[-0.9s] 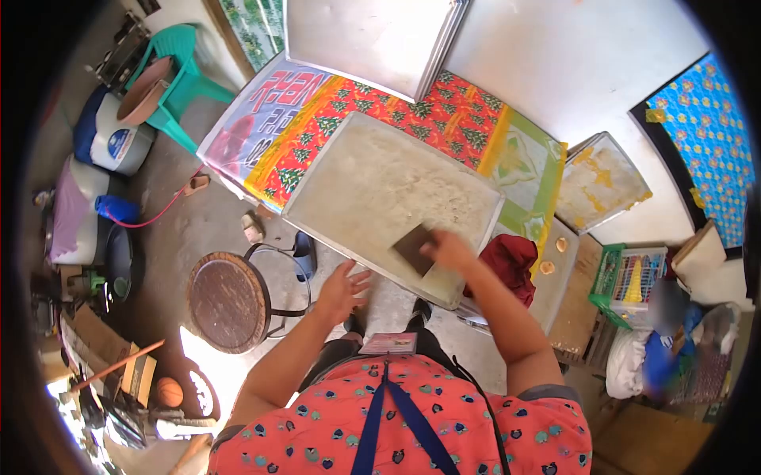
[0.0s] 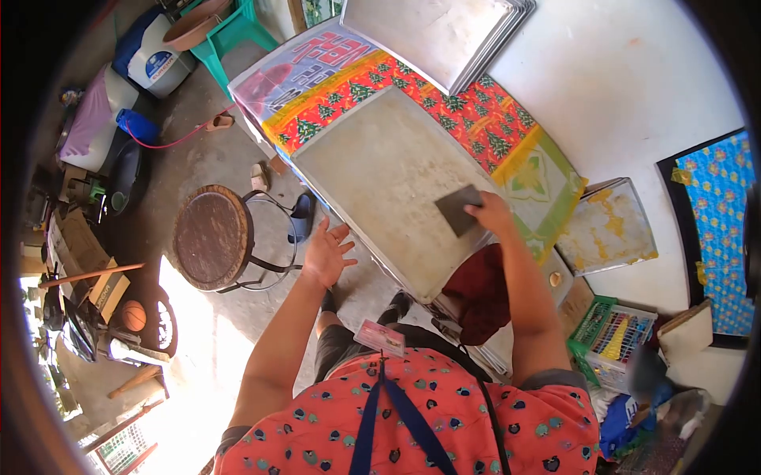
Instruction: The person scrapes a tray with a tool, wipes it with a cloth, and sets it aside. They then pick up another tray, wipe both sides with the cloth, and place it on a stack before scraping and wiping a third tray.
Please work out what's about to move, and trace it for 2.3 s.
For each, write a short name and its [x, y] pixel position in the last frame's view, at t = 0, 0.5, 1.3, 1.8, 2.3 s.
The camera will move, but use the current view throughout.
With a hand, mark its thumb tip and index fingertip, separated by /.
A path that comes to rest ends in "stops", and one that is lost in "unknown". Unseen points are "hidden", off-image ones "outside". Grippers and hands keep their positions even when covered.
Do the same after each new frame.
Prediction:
dark square scraper: [459, 209] [425, 270] [432, 237] [446, 244] [453, 199]
left hand: [324, 218]/[350, 226] [372, 252]/[393, 254] [368, 252]/[389, 253] [368, 255]/[385, 255] [367, 251]/[382, 250]
right hand: [464, 210]/[470, 202] [435, 270]/[445, 260] [433, 242]/[442, 234] [455, 245]/[466, 234] [457, 202]/[463, 198]

